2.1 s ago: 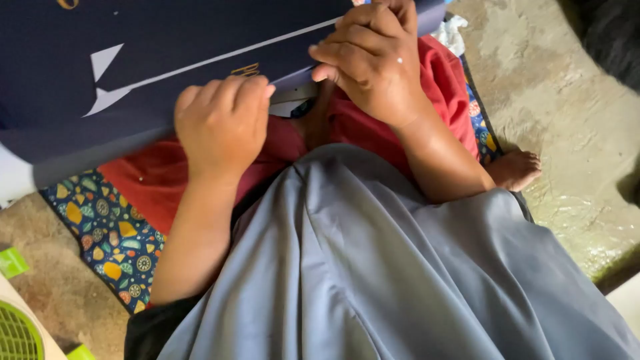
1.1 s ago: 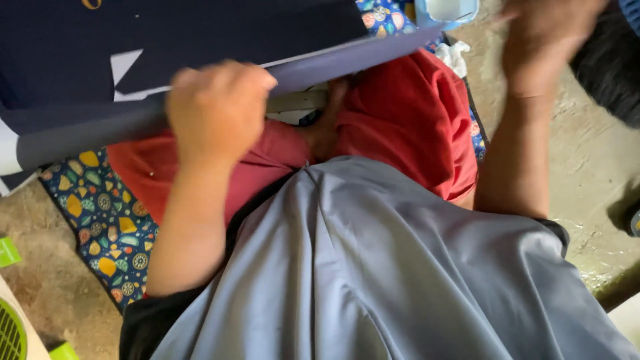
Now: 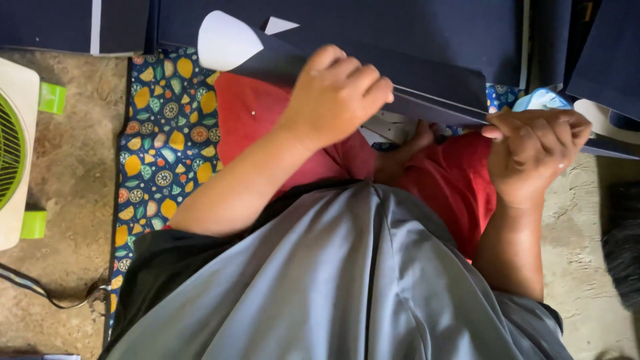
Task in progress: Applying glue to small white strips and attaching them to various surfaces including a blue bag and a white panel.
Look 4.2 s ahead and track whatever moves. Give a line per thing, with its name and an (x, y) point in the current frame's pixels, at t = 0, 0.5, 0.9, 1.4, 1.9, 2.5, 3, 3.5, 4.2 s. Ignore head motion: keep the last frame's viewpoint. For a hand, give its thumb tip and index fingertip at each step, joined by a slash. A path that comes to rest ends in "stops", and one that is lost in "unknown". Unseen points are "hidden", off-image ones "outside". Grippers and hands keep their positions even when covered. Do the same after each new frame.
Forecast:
folded navy POLO paper bag: (400, 85) (410, 89) (409, 84) (442, 96) (391, 59) (373, 91) (379, 94) (346, 72) (238, 41)
left hand: (389, 80)/(376, 85) (333, 64)/(308, 65) (302, 47)/(273, 52) (232, 15)/(234, 26) (453, 106)/(414, 88) (344, 130)/(329, 106) (329, 146)/(330, 122) (336, 135)/(305, 97) (221, 157)/(198, 109)
right hand: (496, 111)/(492, 114) (533, 125)/(519, 127) (569, 124)/(564, 137) (543, 123)/(561, 136) (456, 145)/(456, 149) (545, 112)/(505, 132) (499, 133)/(473, 135) (498, 119)/(497, 126) (509, 59)/(528, 33)

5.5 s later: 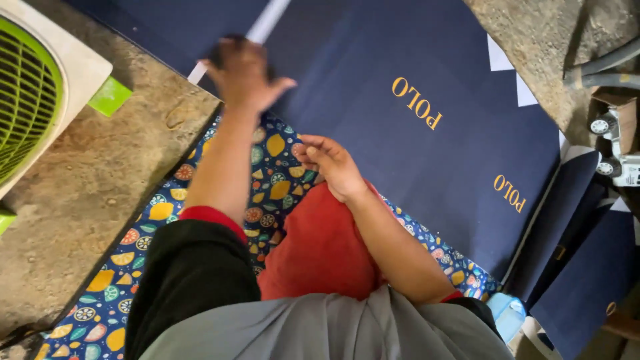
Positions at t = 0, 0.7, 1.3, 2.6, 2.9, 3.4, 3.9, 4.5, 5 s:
folded navy POLO paper bag: (205, 25) (314, 96) stops
navy POLO paper sheet: (430, 125) (430, 125) (430, 125) (430, 125) (430, 125) (430, 125) (430, 125) (451, 146) (446, 141)
left hand: (294, 84)/(259, 48) (417, 177)/(439, 153) (416, 211)/(434, 199) (422, 206)/(431, 200) (422, 205)/(431, 200) (420, 203)/(429, 198) (422, 200)/(434, 199) (433, 232)/(452, 227) (410, 207)/(445, 192)
right hand: (312, 151)/(303, 139) (415, 252)/(416, 240) (465, 254)/(465, 245) (465, 250)/(462, 241) (465, 249)/(460, 241) (460, 244)/(456, 236) (457, 242)/(454, 234) (503, 252)/(481, 246) (505, 256)/(491, 253)

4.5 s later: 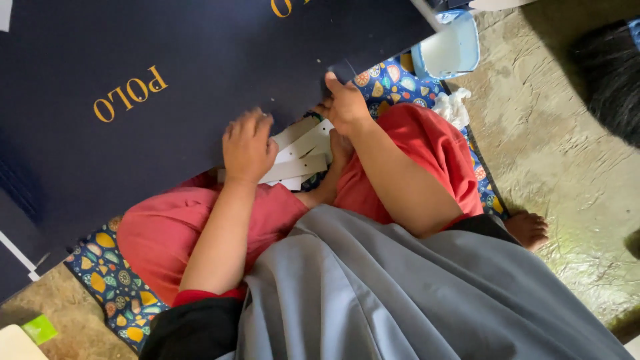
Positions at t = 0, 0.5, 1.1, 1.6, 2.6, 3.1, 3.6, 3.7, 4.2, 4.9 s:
navy POLO paper sheet: (180, 80) (170, 86) (149, 109) (193, 106) (289, 84) (276, 90) (276, 87) (274, 88) (264, 87) (262, 93)
left hand: (270, 139)/(270, 118) (241, 145)/(230, 109) (198, 152)/(177, 116) (213, 155)/(204, 127) (206, 145)/(177, 134) (233, 154)/(206, 126) (239, 151)/(234, 115) (235, 151)/(226, 113) (223, 153)/(194, 134) (238, 180)/(215, 153)
right hand: (328, 68)/(334, 76) (311, 84)/(316, 88) (304, 86)/(292, 90) (333, 122)/(326, 119) (333, 102)/(326, 111) (317, 107)/(323, 109) (329, 109)/(337, 110) (327, 108)/(369, 96) (327, 124)/(317, 86) (303, 141)/(292, 139)

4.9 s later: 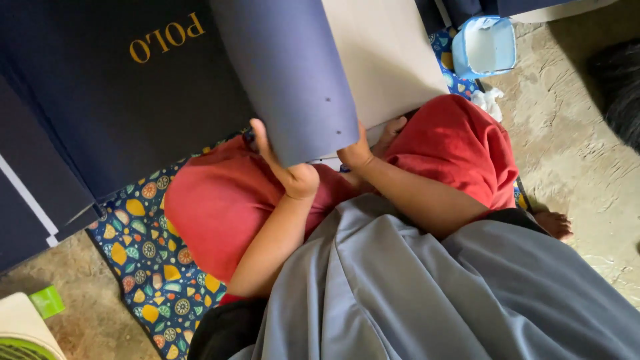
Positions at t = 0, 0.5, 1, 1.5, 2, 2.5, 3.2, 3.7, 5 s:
navy POLO paper sheet: (300, 70) (341, 54) (342, 42) (337, 25) (262, 11) (250, 26) outside outside outside
left hand: (277, 152)/(256, 124) (331, 109)/(321, 90) (330, 84)/(295, 85) (334, 95)/(303, 85) (307, 99)/(257, 97) (300, 104)/(262, 102) (300, 97)/(296, 98) (302, 103)/(297, 96) (296, 109)/(291, 101)
right hand: (336, 122)/(324, 120) (360, 110)/(348, 112) (376, 108)/(368, 105) (375, 110)/(385, 112) (357, 105)/(365, 105) (378, 84)/(378, 90) (404, 35)/outside outside unknown

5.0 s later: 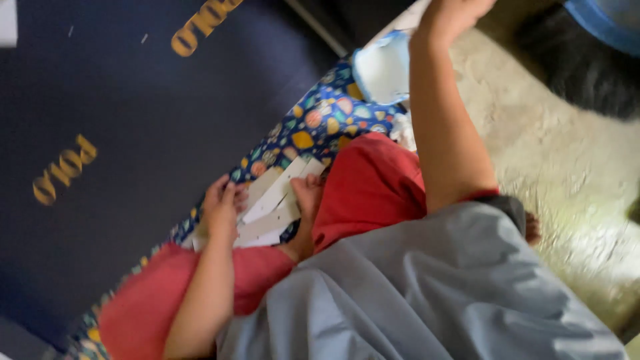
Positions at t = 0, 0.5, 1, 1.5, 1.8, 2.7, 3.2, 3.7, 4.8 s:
navy POLO paper sheet: (115, 125) (115, 125) (115, 125) (115, 125) (14, 208) outside outside outside outside
left hand: (229, 186)/(225, 178) (208, 192)/(193, 183) (214, 196)/(200, 182) (217, 194)/(203, 181) (212, 195)/(198, 183) (186, 191)/(185, 186) (185, 190)/(179, 191) (166, 191)/(164, 194) (186, 206)/(183, 206)

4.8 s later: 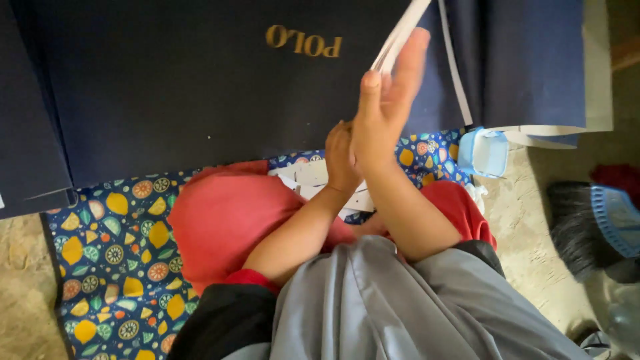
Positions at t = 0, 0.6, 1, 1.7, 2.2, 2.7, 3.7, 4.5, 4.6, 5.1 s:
navy POLO paper sheet: (300, 65) (323, 65) (318, 62) (266, 68) (269, 76) (251, 79) (248, 122) (262, 118) (266, 117) (292, 91)
left hand: (362, 142)/(361, 140) (369, 140)/(370, 137) (345, 112)/(341, 107) (246, 112)/(235, 104) (247, 124)/(215, 134) (294, 120)/(274, 96) (316, 155)/(314, 121) (326, 144)/(321, 111) (326, 129)/(315, 98) (120, 145)/(112, 182)
right hand: (370, 81)/(405, 49) (391, 89)/(420, 58) (338, 175)/(394, 140) (387, 94)/(400, 84) (367, 123)/(356, 117) (361, 138)/(350, 129) (370, 138)/(379, 107) (386, 132)/(380, 111) (385, 132)/(377, 116) (395, 127)/(386, 120)

